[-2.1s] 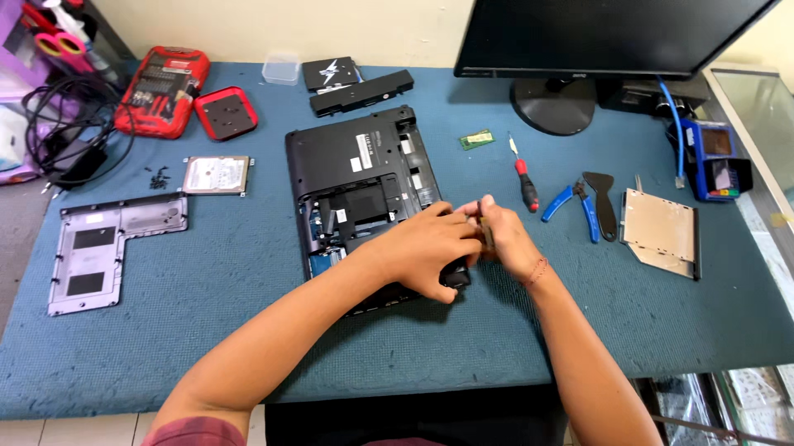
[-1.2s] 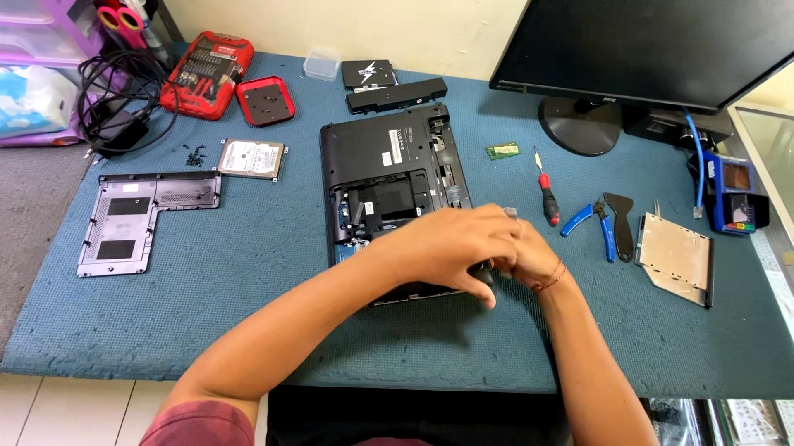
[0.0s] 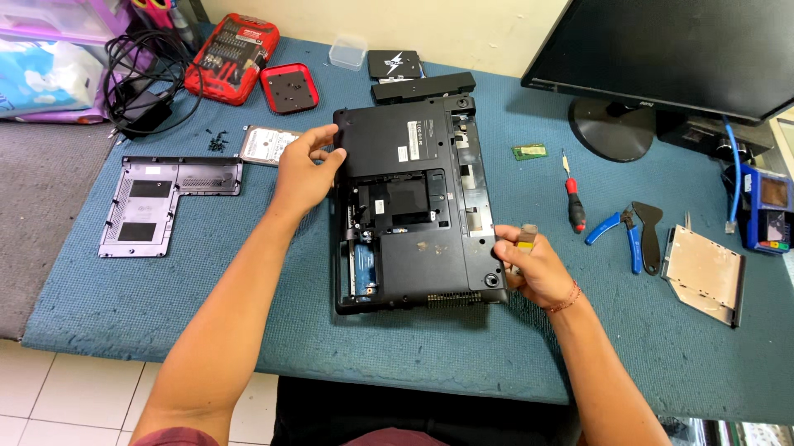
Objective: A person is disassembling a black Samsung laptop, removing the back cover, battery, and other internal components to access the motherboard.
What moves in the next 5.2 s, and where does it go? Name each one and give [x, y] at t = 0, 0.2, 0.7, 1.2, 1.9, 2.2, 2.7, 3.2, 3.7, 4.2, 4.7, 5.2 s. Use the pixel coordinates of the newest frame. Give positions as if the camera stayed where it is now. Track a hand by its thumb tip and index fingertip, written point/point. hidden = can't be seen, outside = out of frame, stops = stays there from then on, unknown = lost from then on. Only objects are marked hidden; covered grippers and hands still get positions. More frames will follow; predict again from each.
black laptop bottom case: [416, 204] [419, 202] [429, 196] [443, 185] [403, 65] [383, 46] [414, 47] [389, 63] [239, 124] [94, 163] [64, 197] [58, 209]
metal utility knife with yellow label: [524, 245] [528, 243] [541, 233] [539, 202] [534, 121] [508, 88] [564, 146] [513, 173] [332, 170] [191, 167] [77, 165] [57, 143]
left hand: [339, 152]/[334, 129] [341, 153]/[337, 127] [340, 149]/[335, 113] [357, 152]/[355, 119] [363, 160]/[358, 150] [358, 149]/[351, 154] [335, 138]/[340, 129] [303, 131]/[302, 146] [114, 211]/[102, 188] outside outside outside
right hand: [496, 244]/[485, 234] [502, 238]/[488, 230] [516, 222]/[498, 211] [574, 196]/[525, 199] [476, 110]/[492, 59] [452, 75]/[467, 17] [518, 128]/[519, 112] [472, 162]/[472, 162] [285, 225]/[295, 214] [82, 169]/[92, 141] [51, 179]/[50, 158] [30, 158]/[30, 139]

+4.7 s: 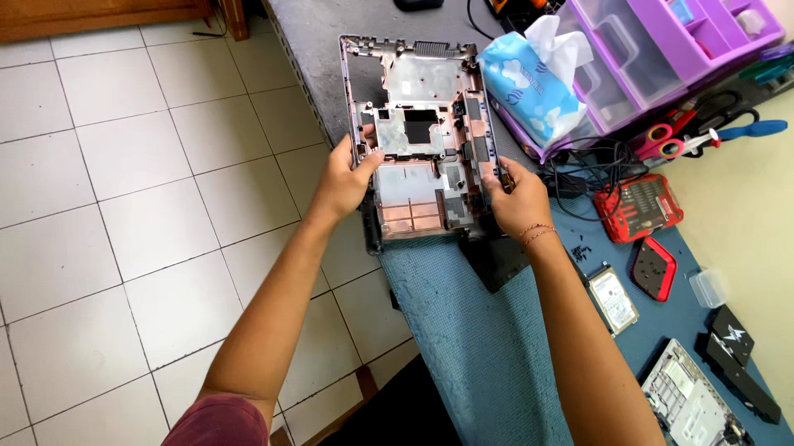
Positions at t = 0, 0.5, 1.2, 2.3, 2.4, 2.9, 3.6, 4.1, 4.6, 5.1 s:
black laptop bottom case: [418, 139] [410, 140] [430, 167] stops
laptop body with motherboard: [689, 403] [689, 403] [689, 403] [689, 403] [689, 403] outside outside outside outside outside
metal utility knife with yellow label: [506, 181] [506, 152] hidden outside outside outside outside outside outside outside
left hand: [380, 152]/[373, 127] [397, 152]/[352, 117] [409, 146]/[374, 109] [734, 408]/[754, 394] [738, 413]/[744, 386] [741, 409]/[731, 374] [725, 410]/[706, 374] [685, 411]/[672, 378] [675, 412]/[673, 383] outside/[717, 408]
right hand: [491, 177]/[498, 161] [491, 149]/[498, 136] [588, 182]/[594, 214] outside outside outside outside outside outside outside

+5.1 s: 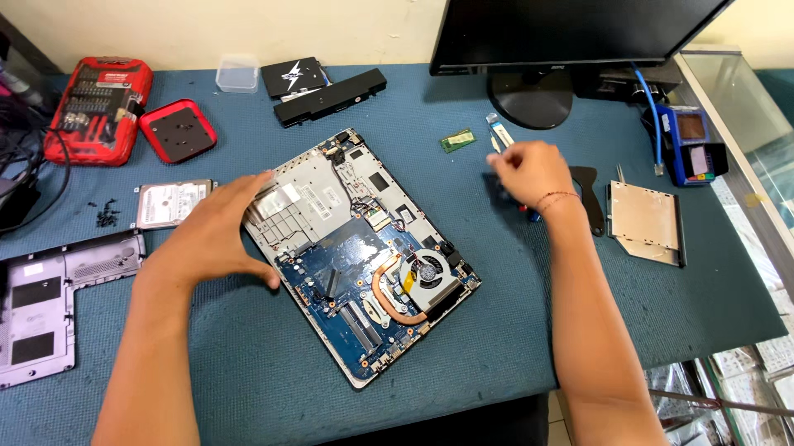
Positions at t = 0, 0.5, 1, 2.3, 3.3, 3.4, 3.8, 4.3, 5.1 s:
laptop body with motherboard: [357, 250] [363, 251] [368, 241] [359, 183] [367, 185] [366, 185] [364, 185] [364, 207] [359, 210]
metal utility knife with yellow label: [501, 134] [486, 139] stops
left hand: [286, 294]/[272, 174] [279, 287]/[269, 179] [284, 287]/[263, 175] [221, 168]/[243, 158] [201, 157]/[162, 131] [195, 159]/[193, 145] [235, 176]/[214, 150] [236, 182]/[243, 178] [238, 191]/[241, 172]
right hand: [492, 160]/[497, 169] [421, 216]/[427, 222] [431, 193]/[422, 198] [481, 104]/[447, 101] [468, 116]/[450, 115] [468, 117]/[447, 113] [468, 118]/[448, 114] [441, 118]/[423, 121] [446, 127]/[425, 111]

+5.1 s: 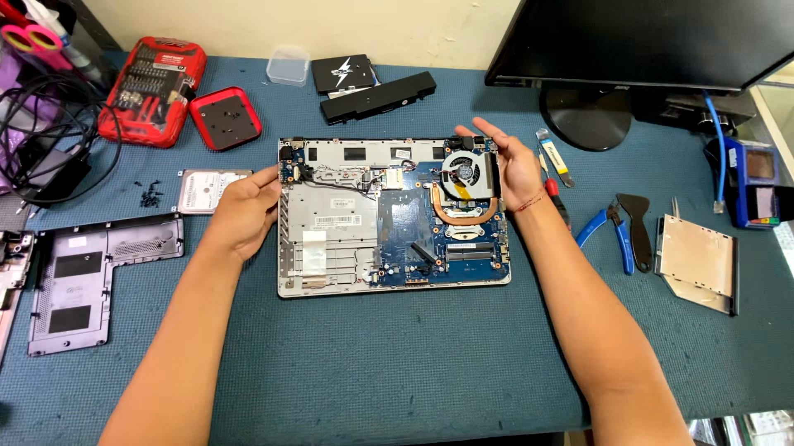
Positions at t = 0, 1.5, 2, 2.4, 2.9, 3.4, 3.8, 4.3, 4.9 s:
left hand: [277, 185]/[281, 166] [281, 185]/[280, 162] [280, 182]/[282, 159] [277, 183]/[279, 161] [282, 186]/[281, 163] [280, 186]/[279, 163] [283, 186]/[281, 162] [282, 186]/[280, 162] [278, 187]/[265, 157]
right hand: [496, 141]/[474, 121] [497, 133]/[479, 119] [498, 127]/[476, 120] [497, 126]/[476, 121] [500, 126]/[477, 121] [499, 124]/[476, 120] [497, 123]/[475, 119] [498, 124]/[476, 120] [494, 124]/[491, 113]

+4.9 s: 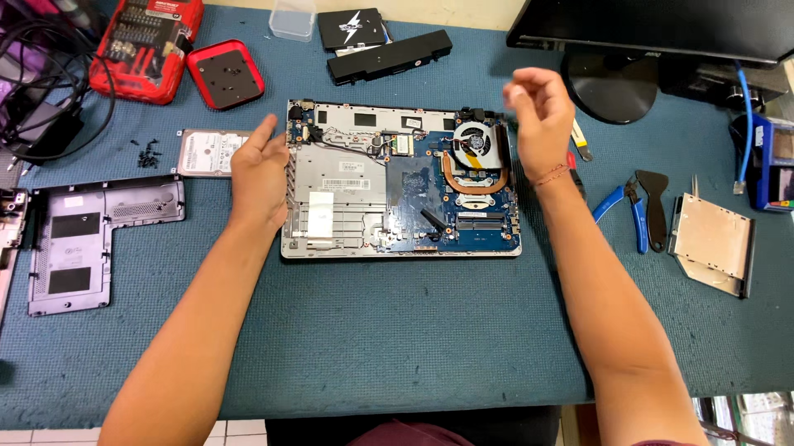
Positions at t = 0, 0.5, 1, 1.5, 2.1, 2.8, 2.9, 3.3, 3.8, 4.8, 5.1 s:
small black connector cable: [434, 222] [434, 222] [433, 230] [424, 231] [449, 224] [412, 186] [412, 179] [403, 173] [394, 176] [662, 140] [655, 142]
left hand: [283, 151]/[269, 118] [280, 158]/[281, 106] [286, 178]/[293, 115] [415, 250]/[411, 230] [415, 247]/[410, 233] [390, 203]/[389, 192] [386, 196]/[385, 186] [373, 181]/[372, 171] [393, 200]/[387, 197] [362, 176]/[368, 187] [355, 172]/[361, 182]
right hand: [517, 89]/[515, 77] [434, 246]/[420, 206] [435, 243]/[436, 230] [438, 238]/[435, 228] [462, 228]/[453, 215] [406, 199]/[410, 178] [411, 189]/[413, 177] [415, 178]/[410, 183] [407, 183]/[392, 173] [658, 146]/[669, 145] [655, 134]/[664, 135]

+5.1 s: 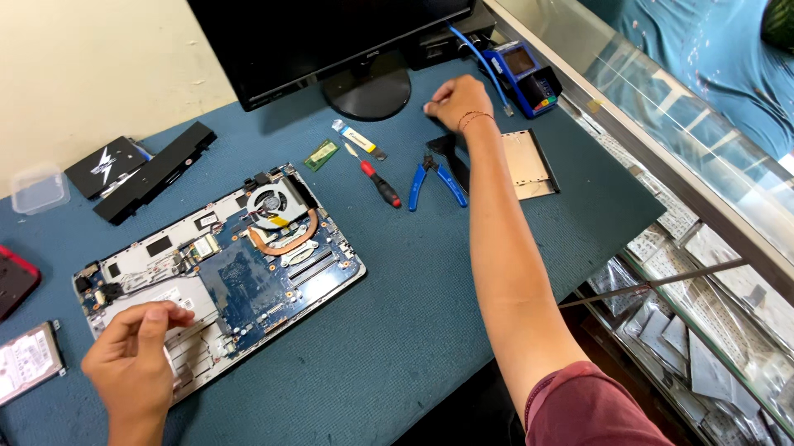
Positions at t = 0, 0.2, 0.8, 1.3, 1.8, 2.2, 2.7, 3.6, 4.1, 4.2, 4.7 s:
red and black screwdriver: [376, 178] [376, 178] [376, 178] [376, 178] [376, 178] [376, 176] [381, 159] [280, 241] [181, 255] [191, 266] [227, 245]
left hand: [157, 306]/[173, 309] [173, 311]/[181, 313] [164, 315]/[171, 302] [144, 312]/[154, 294] [164, 311]/[171, 317] [159, 311]/[171, 320] [161, 311]/[173, 317] [190, 323]/[179, 312] [186, 325]/[182, 320] [203, 332]/[200, 329] [213, 363]/[213, 355]
right hand: [424, 110]/[430, 106] [430, 83]/[433, 81] [272, 191]/[263, 194] [229, 247]/[227, 247] [365, 141]/[359, 141] [362, 196]/[375, 162] [383, 170]/[379, 155] [276, 256]/[263, 237] [163, 275]/[146, 258] [169, 284]/[162, 276] [201, 245]/[199, 259]

